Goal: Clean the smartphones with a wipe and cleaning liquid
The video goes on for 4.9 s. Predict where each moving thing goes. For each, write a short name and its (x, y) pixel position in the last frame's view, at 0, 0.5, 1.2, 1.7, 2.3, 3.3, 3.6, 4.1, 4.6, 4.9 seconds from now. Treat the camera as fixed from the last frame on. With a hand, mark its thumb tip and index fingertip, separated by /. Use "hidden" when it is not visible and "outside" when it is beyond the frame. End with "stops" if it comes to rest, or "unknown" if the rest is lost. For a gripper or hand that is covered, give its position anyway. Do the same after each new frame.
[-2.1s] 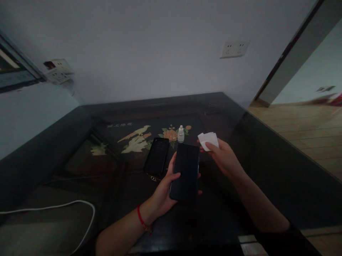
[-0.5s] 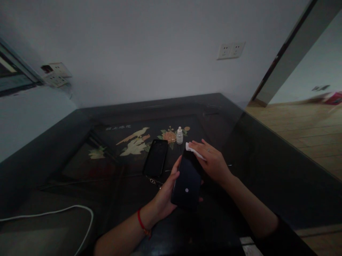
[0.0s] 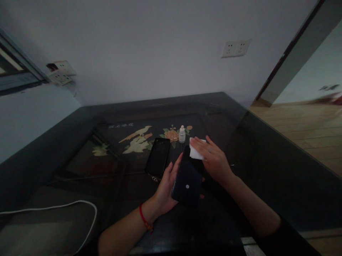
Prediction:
dark blue smartphone: (189, 178) (185, 173) (185, 175) (183, 170) (179, 167) (176, 163) (179, 164) (177, 161) stops
white wipe: (197, 149) (196, 149) (186, 161) (196, 152) (197, 153) (191, 171) (183, 193) (198, 194) (196, 195) (194, 193)
left hand: (173, 162)/(183, 155) (170, 158)/(179, 151) (167, 157)/(182, 153) (166, 155)/(179, 150) (165, 154)/(176, 148) (163, 153)/(176, 149) stops
right hand: (199, 155)/(185, 146) (199, 156)/(184, 147) (193, 164)/(176, 158) (198, 157)/(185, 147) (196, 160)/(185, 150) (193, 176)/(180, 169) (184, 203)/(170, 195) (200, 205)/(185, 195) (195, 197)/(185, 194) (196, 195)/(182, 188)

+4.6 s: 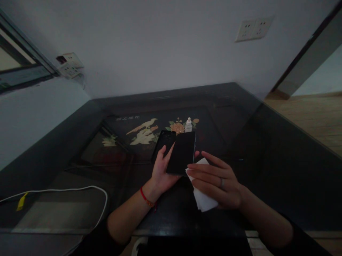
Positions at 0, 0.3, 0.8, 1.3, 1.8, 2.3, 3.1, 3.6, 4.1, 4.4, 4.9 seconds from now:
dark blue smartphone: (182, 154) (181, 154) (183, 155) (180, 157) (182, 159) (191, 171) (191, 158) (192, 157) (188, 168) (184, 156) (184, 156)
white wipe: (201, 187) (199, 185) (193, 189) (205, 150) (211, 143) (203, 144) (180, 180) (183, 175) (194, 146) (182, 193) (184, 186)
left hand: (168, 146)/(182, 142) (169, 147)/(183, 143) (169, 149)/(184, 146) (169, 149)/(182, 146) (171, 148)/(185, 143) (183, 155)/(191, 146) (175, 151)/(188, 147) (174, 150)/(187, 146) (176, 150)/(188, 144) (171, 148)/(184, 143) (171, 148)/(184, 142)
right hand: (201, 190)/(190, 186) (202, 188)/(188, 180) (196, 188)/(182, 182) (207, 157)/(195, 145) (213, 148)/(202, 136) (205, 146)/(194, 140) (185, 184)/(171, 181) (187, 178)/(175, 173) (200, 153)/(188, 147) (188, 191)/(174, 186) (190, 188)/(174, 183)

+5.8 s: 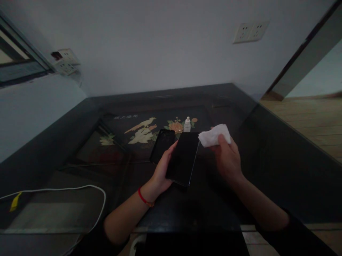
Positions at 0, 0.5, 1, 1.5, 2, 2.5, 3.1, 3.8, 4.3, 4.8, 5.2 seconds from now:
dark blue smartphone: (183, 159) (186, 162) (180, 166) (186, 179) (186, 172) (185, 171) (185, 171) (189, 178) (189, 175) (187, 171) (186, 169)
white wipe: (214, 135) (203, 145) (212, 135) (185, 165) (195, 146) (188, 151) (196, 146) (191, 153) (199, 144) (190, 154) (184, 163)
left hand: (174, 147)/(181, 141) (196, 167)/(180, 143) (177, 152)/(193, 152) (173, 148)/(194, 154) (171, 147)/(193, 149) (171, 147)/(193, 149) (173, 148)/(193, 148) (180, 153)/(197, 153) (177, 151)/(197, 151) (174, 149)/(194, 150) (171, 148)/(191, 153)
right hand: (218, 135)/(212, 129) (202, 145)/(195, 135) (216, 134)/(209, 128) (188, 167)/(175, 159) (196, 156)/(185, 143) (192, 160)/(179, 149) (196, 151)/(194, 150) (198, 153)/(188, 149) (203, 149)/(192, 145) (195, 156)/(185, 153) (187, 165)/(179, 162)

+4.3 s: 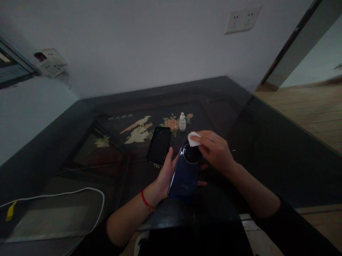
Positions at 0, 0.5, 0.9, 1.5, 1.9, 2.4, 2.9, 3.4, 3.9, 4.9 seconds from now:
dark blue smartphone: (186, 171) (184, 167) (183, 165) (181, 161) (182, 165) (178, 162) (176, 160) (181, 165) (184, 167) (184, 168)
white wipe: (194, 139) (186, 150) (180, 159) (169, 198) (178, 161) (184, 153) (189, 145) (201, 136) (184, 162) (188, 159)
left hand: (173, 148)/(193, 147) (170, 146)/(190, 146) (167, 145)/(187, 148) (163, 143)/(187, 141) (167, 146)/(189, 144) (162, 143)/(183, 140) (161, 141)/(182, 137) (168, 143)/(190, 142) (169, 146)/(189, 146) (170, 146)/(189, 146)
right hand: (198, 144)/(187, 140) (191, 151)/(181, 149) (184, 161)/(175, 158) (174, 192)/(167, 189) (183, 163)/(175, 161) (189, 158)/(180, 157) (194, 151)/(185, 150) (203, 140)/(195, 139) (187, 162)/(182, 164) (189, 161)/(186, 163)

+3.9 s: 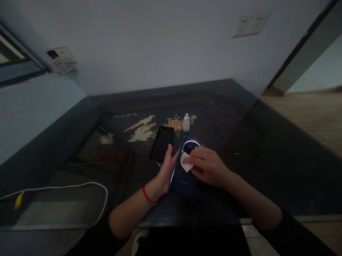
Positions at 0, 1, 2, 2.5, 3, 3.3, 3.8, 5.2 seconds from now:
white wipe: (186, 162) (191, 159) (202, 142) (193, 153) (207, 145) (219, 146) (216, 155) (193, 156)
left hand: (173, 146)/(192, 147) (174, 146)/(192, 147) (176, 147)/(195, 145) (175, 147)/(195, 147) (172, 144)/(193, 144) (173, 147)/(196, 146) (177, 163)/(198, 149) (177, 148)/(192, 144)
right hand: (190, 163)/(184, 164) (192, 162)/(189, 163) (201, 150)/(192, 147) (197, 157)/(188, 155) (208, 149)/(199, 146) (218, 151)/(209, 144) (213, 160)/(206, 152) (193, 160)/(187, 156)

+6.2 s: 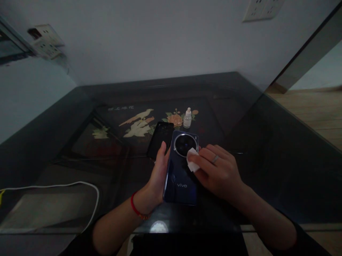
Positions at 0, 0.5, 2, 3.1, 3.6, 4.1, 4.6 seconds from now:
dark blue smartphone: (182, 168) (180, 166) (191, 178) (185, 180) (186, 173) (180, 160) (180, 154)
white wipe: (193, 160) (198, 154) (213, 150) (197, 195) (221, 130) (211, 129) (214, 145)
left hand: (168, 141)/(190, 141) (167, 140)/(191, 140) (179, 154)/(199, 146) (172, 145)/(205, 152) (172, 143)/(202, 148) (169, 137)/(190, 138) (169, 135)/(186, 134)
right hand: (193, 161)/(188, 159) (198, 158)/(192, 155) (216, 152)/(206, 149) (208, 189)/(199, 188) (221, 131)/(217, 126) (219, 136)/(212, 134) (212, 131)/(207, 134)

